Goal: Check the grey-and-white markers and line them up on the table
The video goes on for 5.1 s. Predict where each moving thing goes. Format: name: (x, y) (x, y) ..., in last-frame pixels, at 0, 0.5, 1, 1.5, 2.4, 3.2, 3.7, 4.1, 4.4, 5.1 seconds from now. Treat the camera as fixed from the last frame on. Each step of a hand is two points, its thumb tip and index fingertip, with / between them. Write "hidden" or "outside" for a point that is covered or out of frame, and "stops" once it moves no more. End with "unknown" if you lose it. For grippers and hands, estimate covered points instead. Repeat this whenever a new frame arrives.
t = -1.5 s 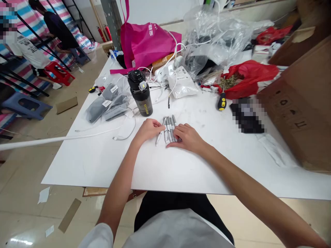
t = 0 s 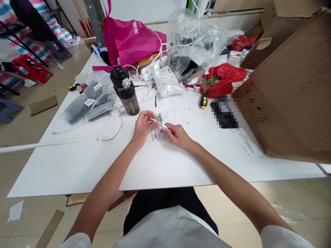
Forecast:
left hand: (160, 122)/(153, 116) (161, 122)/(160, 118) (162, 123)/(158, 121) (160, 119)/(151, 123) (150, 113)/(147, 116) (154, 115)/(148, 115) (163, 123)/(161, 121) stops
right hand: (162, 128)/(163, 134) (164, 127)/(165, 133) (164, 127)/(167, 126) (165, 127)/(166, 125) (166, 124)/(163, 122) (165, 124)/(165, 124) (164, 126)/(165, 126) (164, 127)/(167, 125) (166, 126)/(163, 125) (165, 126)/(162, 125)

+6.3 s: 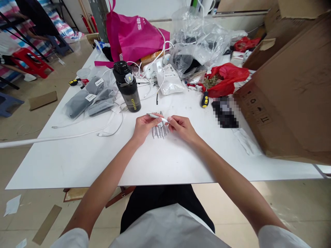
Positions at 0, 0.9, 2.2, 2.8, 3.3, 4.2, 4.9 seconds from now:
grey-and-white marker: (161, 119) (177, 111) (193, 105) (177, 117) (177, 119) stops
grey-and-white marker: (153, 128) (153, 128) (150, 120) (150, 126) (150, 120) (163, 113) (164, 121)
left hand: (162, 119)/(161, 117) (161, 117)/(161, 113) (151, 123)/(149, 118) (152, 122)/(147, 124) (151, 113)/(147, 119) (153, 118)/(150, 108) (156, 112)/(150, 128)
right hand: (167, 118)/(168, 127) (191, 99)/(186, 109) (198, 98)/(191, 101) (176, 123)/(176, 122) (177, 126)/(174, 122) (175, 117)/(172, 116) (168, 123)/(167, 123)

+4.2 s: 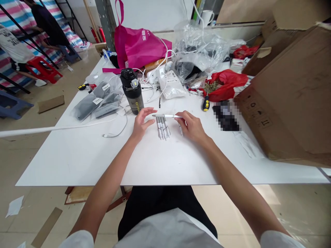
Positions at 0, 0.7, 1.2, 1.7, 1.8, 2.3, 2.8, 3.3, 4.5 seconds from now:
grey-and-white marker: (166, 116) (167, 123) (167, 121) (167, 120) (166, 121) (169, 122) (167, 121) (162, 118) (162, 117)
left hand: (157, 120)/(154, 110) (159, 115)/(153, 129) (163, 118)/(162, 118) (159, 114)/(159, 116) (158, 114)/(155, 119) (164, 116)/(161, 120) (168, 122)/(165, 116) (158, 112)/(155, 116) (154, 109)/(153, 114)
right hand: (177, 119)/(175, 118) (171, 125)/(169, 125) (170, 124)/(169, 127) (172, 123)/(170, 124) (171, 124)/(169, 123) (170, 125)/(170, 123) (170, 125)/(169, 123) (171, 124)/(168, 120) (174, 121)/(172, 122)

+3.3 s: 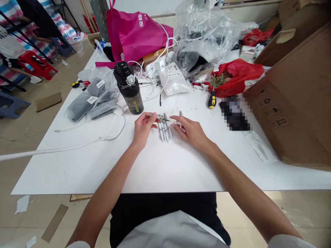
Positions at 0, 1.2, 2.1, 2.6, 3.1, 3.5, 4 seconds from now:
grey-and-white marker: (163, 119) (163, 118) (168, 126) stops
left hand: (158, 113)/(155, 117) (153, 110)/(152, 115) (170, 126)/(169, 124) stops
right hand: (173, 125)/(170, 120) (177, 122)/(174, 122) (171, 128)/(170, 126) (172, 127)/(170, 128) (173, 127)/(171, 128) (172, 127)/(172, 126) (173, 127)/(173, 126)

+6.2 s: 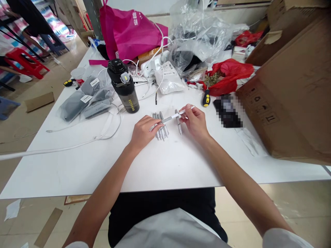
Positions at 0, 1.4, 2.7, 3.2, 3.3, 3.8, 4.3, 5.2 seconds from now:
grey-and-white marker: (175, 116) (199, 106) (180, 123) (181, 120) stops
grey-and-white marker: (156, 127) (156, 127) (150, 129) (153, 129) (150, 129) (150, 117) (168, 117) (165, 124)
left hand: (163, 124)/(162, 123) (156, 123)/(157, 122) (151, 125)/(151, 122) (153, 125)/(150, 126) (152, 127)/(148, 127) (152, 115)/(148, 119) (162, 119)/(161, 118) (161, 119)/(160, 114)
right hand: (190, 103)/(184, 112) (205, 104)/(199, 102) (177, 138)/(174, 126) (172, 133)/(171, 122) (167, 131)/(166, 121) (171, 123)/(171, 116) (171, 122)/(170, 123) (167, 127)/(166, 133)

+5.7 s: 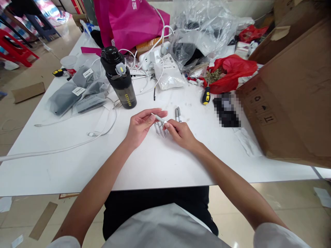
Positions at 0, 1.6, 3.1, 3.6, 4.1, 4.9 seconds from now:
grey-and-white marker: (162, 121) (164, 122) (158, 115) (161, 120) (161, 120) (162, 123)
left hand: (156, 115)/(160, 112) (162, 116)/(153, 120) (153, 108)/(154, 112) (164, 122)/(161, 119) (161, 121)/(162, 121) (164, 123)/(164, 121)
right hand: (165, 124)/(163, 131) (164, 125)/(166, 124) (170, 120)/(167, 119) (168, 122)/(164, 122) (168, 123)/(166, 120) (166, 126)/(169, 122)

